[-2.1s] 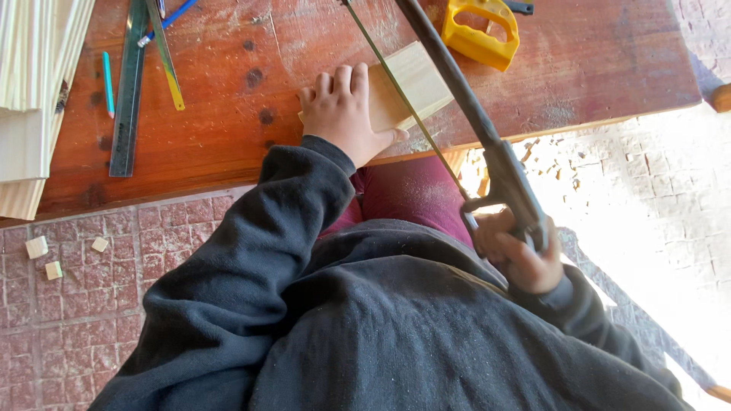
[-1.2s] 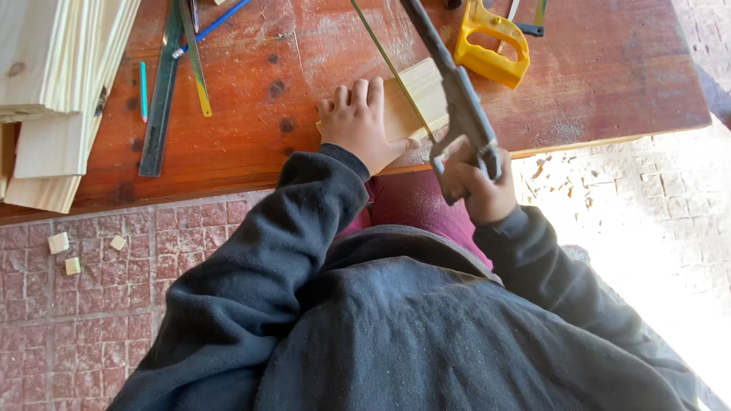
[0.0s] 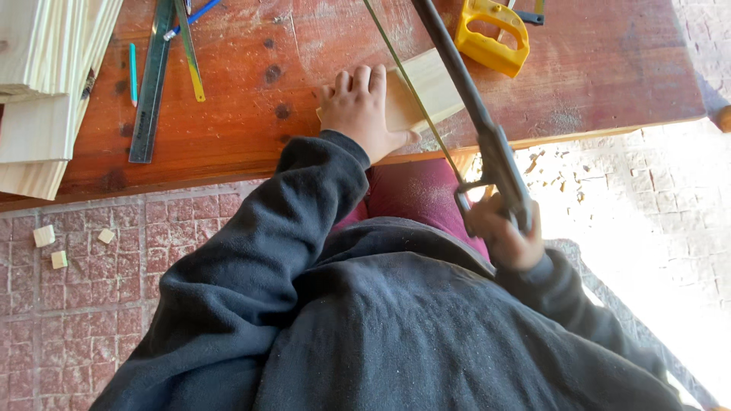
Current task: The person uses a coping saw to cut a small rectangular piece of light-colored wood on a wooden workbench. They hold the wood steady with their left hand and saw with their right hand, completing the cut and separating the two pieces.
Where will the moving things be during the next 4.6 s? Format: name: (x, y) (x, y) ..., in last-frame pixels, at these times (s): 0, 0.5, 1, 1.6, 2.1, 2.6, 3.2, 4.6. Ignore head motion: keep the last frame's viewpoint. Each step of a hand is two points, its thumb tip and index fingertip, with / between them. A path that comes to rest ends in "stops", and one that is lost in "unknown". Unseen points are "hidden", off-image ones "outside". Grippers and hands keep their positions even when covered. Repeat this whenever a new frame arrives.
metal-framed hacksaw: (474, 105) (448, 58) (441, 56) (481, 47) (488, 52) (522, 48) (540, 47) (530, 56)
small light wooden board with saw cuts: (396, 98) (398, 101) (398, 100) (401, 96) (394, 92) (394, 74) (404, 83) (408, 83)
left hand: (419, 138)/(378, 68) (407, 148)/(385, 75) (410, 146)/(386, 72) (414, 135)/(389, 61) (407, 137)/(387, 54) (395, 96)/(376, 28) (400, 86)/(392, 63) (403, 92)/(400, 63)
right hand: (483, 217)/(486, 235) (451, 180)/(456, 200) (442, 182)/(444, 196) (464, 188)/(463, 196) (475, 193)/(471, 205) (489, 203)/(487, 211) (495, 210)/(492, 217) (484, 216)/(489, 221)

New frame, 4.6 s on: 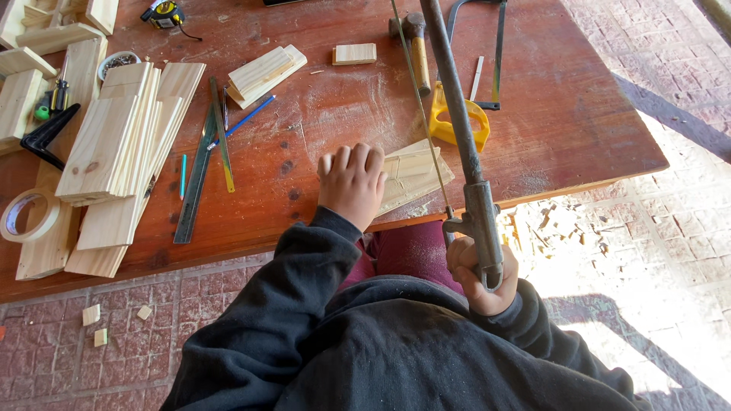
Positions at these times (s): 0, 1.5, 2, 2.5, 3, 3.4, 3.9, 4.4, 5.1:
metal-framed hacksaw: (466, 146) (463, 147) (453, 156) (455, 159) (433, 160) (416, 163) (428, 165) stops
left hand: (384, 176)/(376, 156) (369, 166)/(364, 155) (370, 156)/(364, 133) (373, 165)/(371, 156) (393, 210)/(367, 156) stops
right hand: (452, 273)/(458, 278) (452, 275)/(456, 280) (449, 283)/(453, 285) (452, 281)/(452, 283) (446, 278)/(448, 281) (437, 270)/(440, 283) (446, 267)/(448, 278) stops

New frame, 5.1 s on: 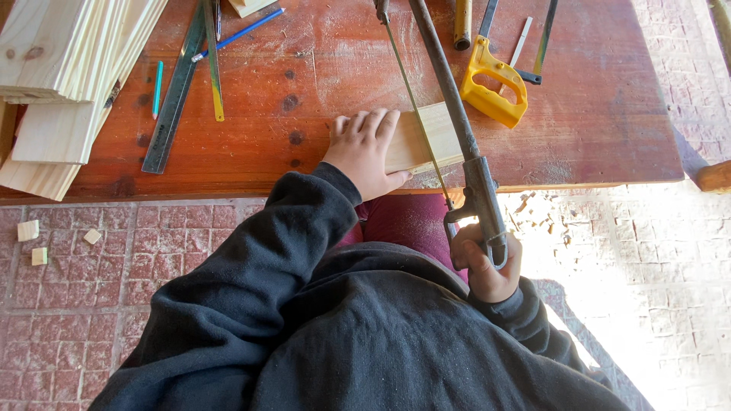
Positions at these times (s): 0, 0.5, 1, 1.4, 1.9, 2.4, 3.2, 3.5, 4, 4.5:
metal-framed hacksaw: (465, 132) (457, 128) (452, 89) (468, 135) (450, 97) (472, 130) (464, 100) (462, 106) (470, 102) (477, 131)
left hand: (406, 179)/(395, 111) (411, 178)/(397, 112) (413, 177)/(397, 111) (411, 176)/(393, 112) (413, 174)/(394, 112) (414, 175)/(396, 111) (416, 176)/(395, 112) (416, 177)/(398, 114) (417, 181)/(400, 117) (422, 175)/(398, 114)
right hand: (466, 245)/(461, 257) (463, 243)/(458, 258) (449, 199)/(445, 219) (469, 246)/(465, 265) (452, 199)/(449, 219) (469, 230)/(468, 253) (462, 202)/(462, 224) (456, 209)/(456, 230) (465, 204)/(464, 224) (478, 236)/(476, 256)

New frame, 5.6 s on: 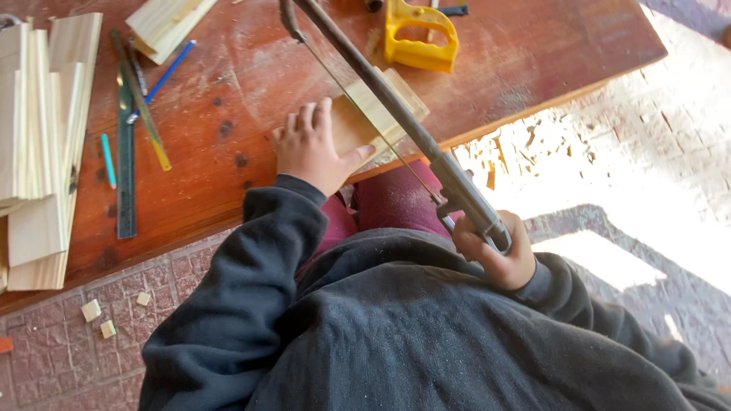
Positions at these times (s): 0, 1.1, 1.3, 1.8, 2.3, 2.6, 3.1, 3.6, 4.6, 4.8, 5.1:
metal-framed hacksaw: (420, 137) (413, 115) (396, 99) (396, 104) (391, 95) (384, 95) (378, 94) (377, 97) (378, 95) (381, 91) (364, 84)
left hand: (368, 157)/(327, 101) (371, 153)/(325, 99) (370, 152)/(324, 98) (377, 161)/(332, 102) (378, 170)/(331, 104) (368, 165)/(327, 100) stops
right hand: (456, 237)/(463, 257) (443, 211)/(448, 235) (433, 197)/(438, 217) (424, 203)/(432, 223) (419, 199)/(426, 220) (408, 203)/(412, 218) (408, 206)/(409, 219) (405, 208)/(409, 222) (405, 214)/(410, 220) (405, 212)/(409, 215) (397, 203)/(399, 211)

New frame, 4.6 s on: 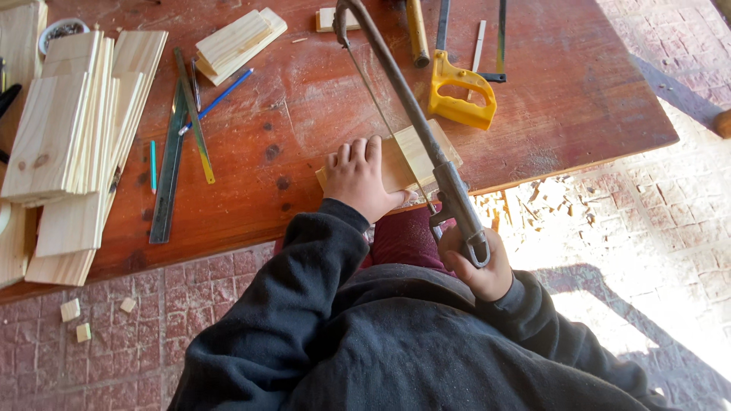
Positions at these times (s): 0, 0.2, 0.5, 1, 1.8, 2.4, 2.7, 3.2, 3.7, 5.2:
metal-framed hacksaw: (432, 144) (435, 140) (420, 133) (443, 169) (435, 139) (453, 184) (440, 146) (441, 160) (448, 176) (444, 156)
right hand: (444, 255)/(446, 261) (444, 254)/(446, 257) (436, 243)/(436, 252) (460, 272)/(459, 289) (452, 235)/(452, 261) (468, 284)/(467, 307) (460, 246)/(458, 269) (465, 260)/(465, 278) (469, 280)/(471, 301) (466, 256)/(463, 275)

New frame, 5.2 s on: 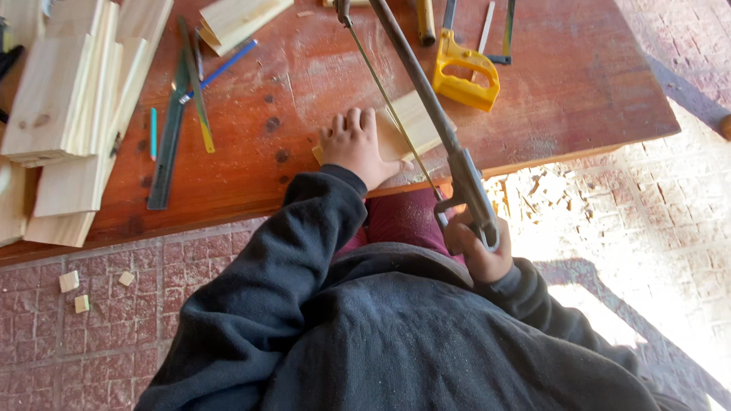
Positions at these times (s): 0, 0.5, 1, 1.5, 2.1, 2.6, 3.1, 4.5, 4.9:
metal-framed hacksaw: (444, 128) (440, 121) (432, 125) (426, 106) (430, 122) (438, 120) (455, 163) (445, 116) (433, 111)
left hand: (401, 169)/(370, 114) (403, 168)/(370, 112) (402, 170)/(372, 115) (404, 171)/(376, 117) (405, 177)/(380, 121) (407, 175)/(380, 121) (422, 171)/(378, 119) (408, 169)/(378, 116) (413, 169)/(377, 116)
right hand: (461, 228)/(457, 248) (455, 220)/(451, 240) (448, 219)/(448, 236) (433, 202)/(433, 222) (444, 228)/(441, 240) (446, 223)/(442, 239) (470, 273)/(468, 279) (460, 218)/(462, 238) (447, 211)/(449, 230)

